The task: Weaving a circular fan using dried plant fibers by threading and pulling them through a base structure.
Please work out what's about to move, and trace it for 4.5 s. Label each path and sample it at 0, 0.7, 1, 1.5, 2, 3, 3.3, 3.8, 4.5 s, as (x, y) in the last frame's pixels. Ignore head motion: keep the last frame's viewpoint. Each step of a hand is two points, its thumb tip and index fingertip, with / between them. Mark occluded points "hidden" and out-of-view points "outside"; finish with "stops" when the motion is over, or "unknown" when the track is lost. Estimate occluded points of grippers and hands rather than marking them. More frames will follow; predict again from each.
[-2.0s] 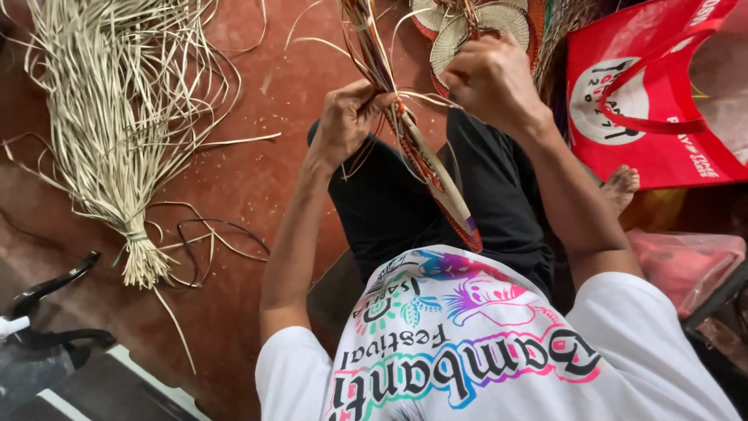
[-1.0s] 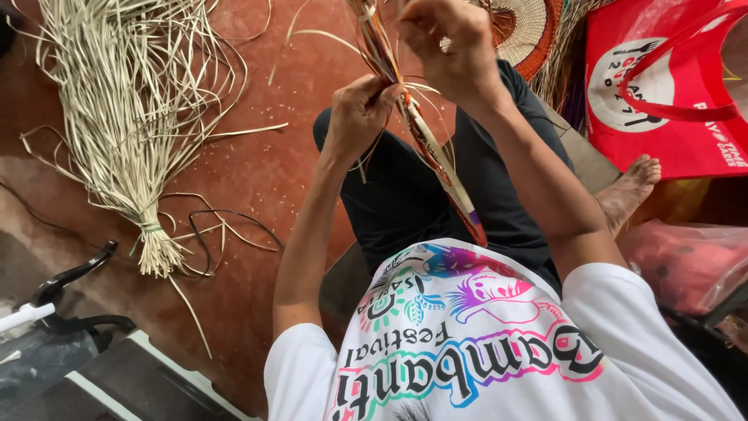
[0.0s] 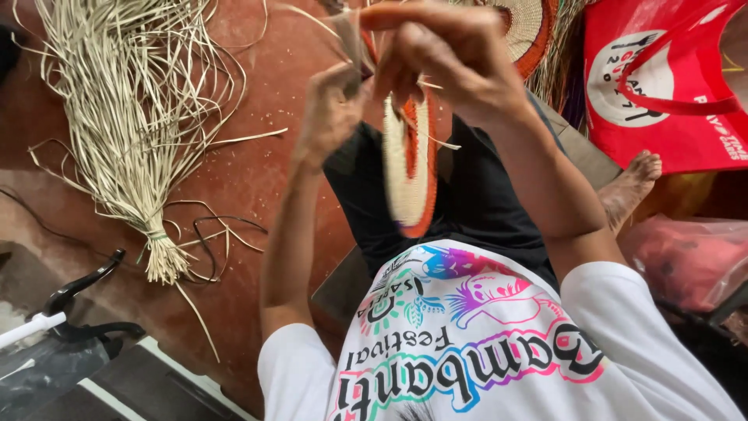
round cream and orange woven fan with fiber handle: (409, 152) (406, 175) (408, 175) (405, 184) (415, 176) (415, 177) (418, 175) (411, 174) (461, 165)
left hand: (382, 82)/(386, 74) (393, 102)/(388, 107) (391, 104)/(390, 102) (399, 103)/(396, 98) (404, 116)/(396, 101) (406, 109)/(394, 108) (414, 115)/(404, 106) (406, 102)/(396, 110) (462, 103)/(453, 92)
right hand: (402, 53)/(378, 27) (407, 113)/(410, 105) (400, 75)/(397, 76) (393, 152)/(382, 156) (420, 111)/(405, 111) (411, 145)/(408, 132) (415, 109)/(414, 111) (417, 116)/(422, 114) (473, 92)/(470, 96)

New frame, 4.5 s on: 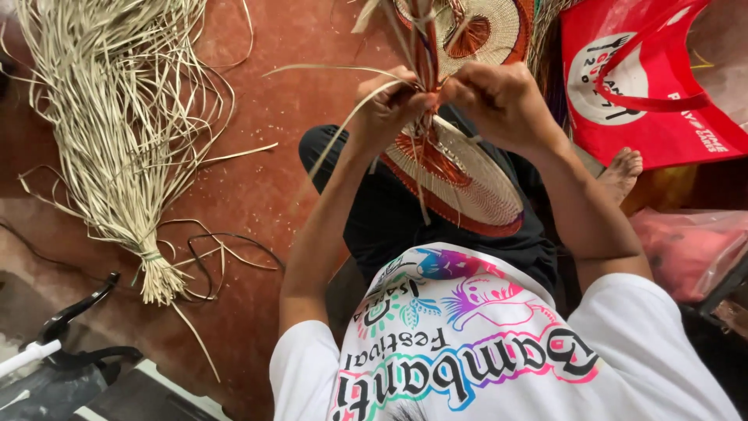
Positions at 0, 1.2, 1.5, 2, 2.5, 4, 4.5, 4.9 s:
round cream and orange woven fan with fiber handle: (442, 164) (385, 193) (394, 188) (387, 187) (392, 183) stops
left hand: (437, 104)/(429, 94) (369, 117)/(367, 117) (374, 122)/(377, 112) (372, 112)/(375, 94) (375, 130)/(375, 118) (377, 123)/(377, 115) (378, 117)/(377, 115) (380, 122)/(378, 123)
right hand: (446, 93)/(444, 97) (364, 126)/(369, 113) (387, 102)/(389, 80) (373, 184)/(376, 164) (390, 109)/(365, 100) (399, 79)/(398, 80) (390, 160)/(389, 166) (399, 119)/(395, 129)

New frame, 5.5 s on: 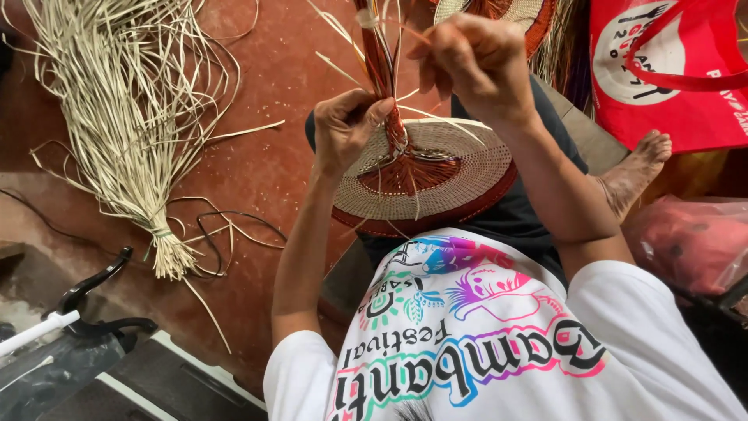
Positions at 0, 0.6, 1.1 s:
right hand: (434, 46)/(414, 54) (426, 72)/(421, 76) (412, 101)/(431, 106)

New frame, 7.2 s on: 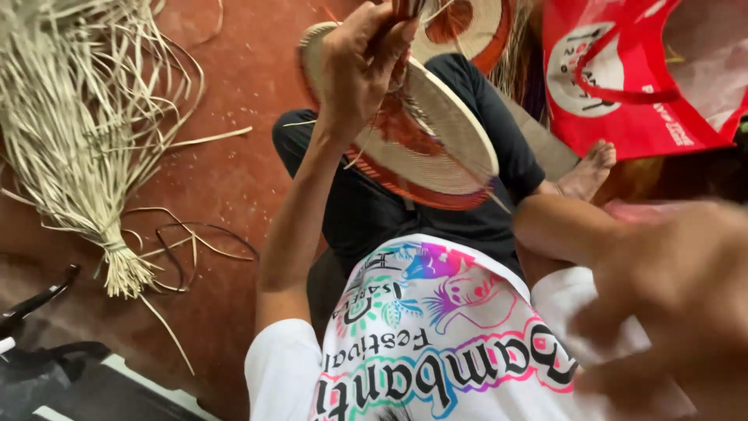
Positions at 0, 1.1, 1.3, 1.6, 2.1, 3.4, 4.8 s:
round cream and orange woven fan with fiber handle: (407, 126) (377, 148) (363, 147) (364, 182) (358, 169) (360, 173) (356, 177)
left hand: (418, 30)/(415, 17) (345, 100)/(333, 101) (328, 99)/(325, 89) (318, 122)/(323, 93) (345, 75)/(343, 83) (357, 100)/(353, 102) (350, 97)/(335, 118)
right hand: (599, 366)/(616, 342) (350, 92)/(349, 80) (320, 108)/(316, 96) (318, 134)/(333, 106) (346, 87)/(359, 95) (369, 81)/(353, 83) (374, 111)/(382, 125)

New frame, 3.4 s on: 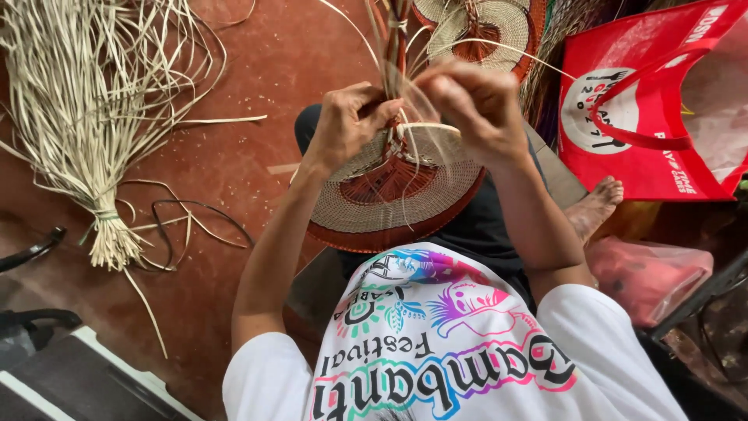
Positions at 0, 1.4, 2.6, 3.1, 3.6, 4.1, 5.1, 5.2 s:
round cream and orange woven fan with fiber handle: (395, 179) (389, 183) (428, 171) (423, 178) (414, 174) (382, 171) (388, 181) (389, 182)
left hand: (398, 107)/(393, 109) (397, 104)/(377, 122) (411, 97)/(417, 90) (403, 95)/(378, 120) (391, 89)/(378, 106) (359, 103)/(360, 90) (386, 99)/(385, 88) (386, 101)/(385, 92)
right hand: (427, 92)/(410, 92) (416, 121)/(422, 136) (496, 50)/(453, 75) (419, 146)/(420, 156) (506, 89)/(457, 87) (364, 119)/(378, 112) (391, 136)/(406, 145) (389, 151)/(398, 159)

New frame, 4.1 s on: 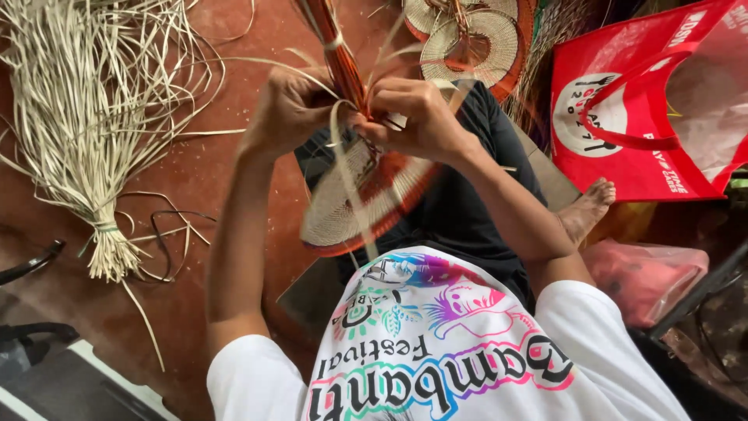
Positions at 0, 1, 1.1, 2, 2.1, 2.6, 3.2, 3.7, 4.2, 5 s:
round cream and orange woven fan with fiber handle: (376, 178) (383, 188) (384, 189) (400, 190) (402, 189) (402, 188) (444, 190) (431, 192) (430, 187) (411, 172)
left hand: (353, 113)/(355, 101) (380, 109)/(378, 100) (380, 111)/(379, 102) (397, 123)/(396, 112) (398, 125)/(398, 114) (404, 121)/(395, 109) (436, 122)/(439, 114) (419, 119)/(415, 101) (413, 114)/(411, 102) (386, 97)/(376, 105)
right hand: (359, 128)/(372, 121) (384, 144)/(399, 152) (383, 158)/(391, 166) (407, 89)/(409, 80) (400, 100)/(401, 85) (414, 131)/(422, 128) (470, 116)/(470, 84) (398, 195)/(411, 159) (438, 86)/(432, 93) (403, 112)/(404, 103)

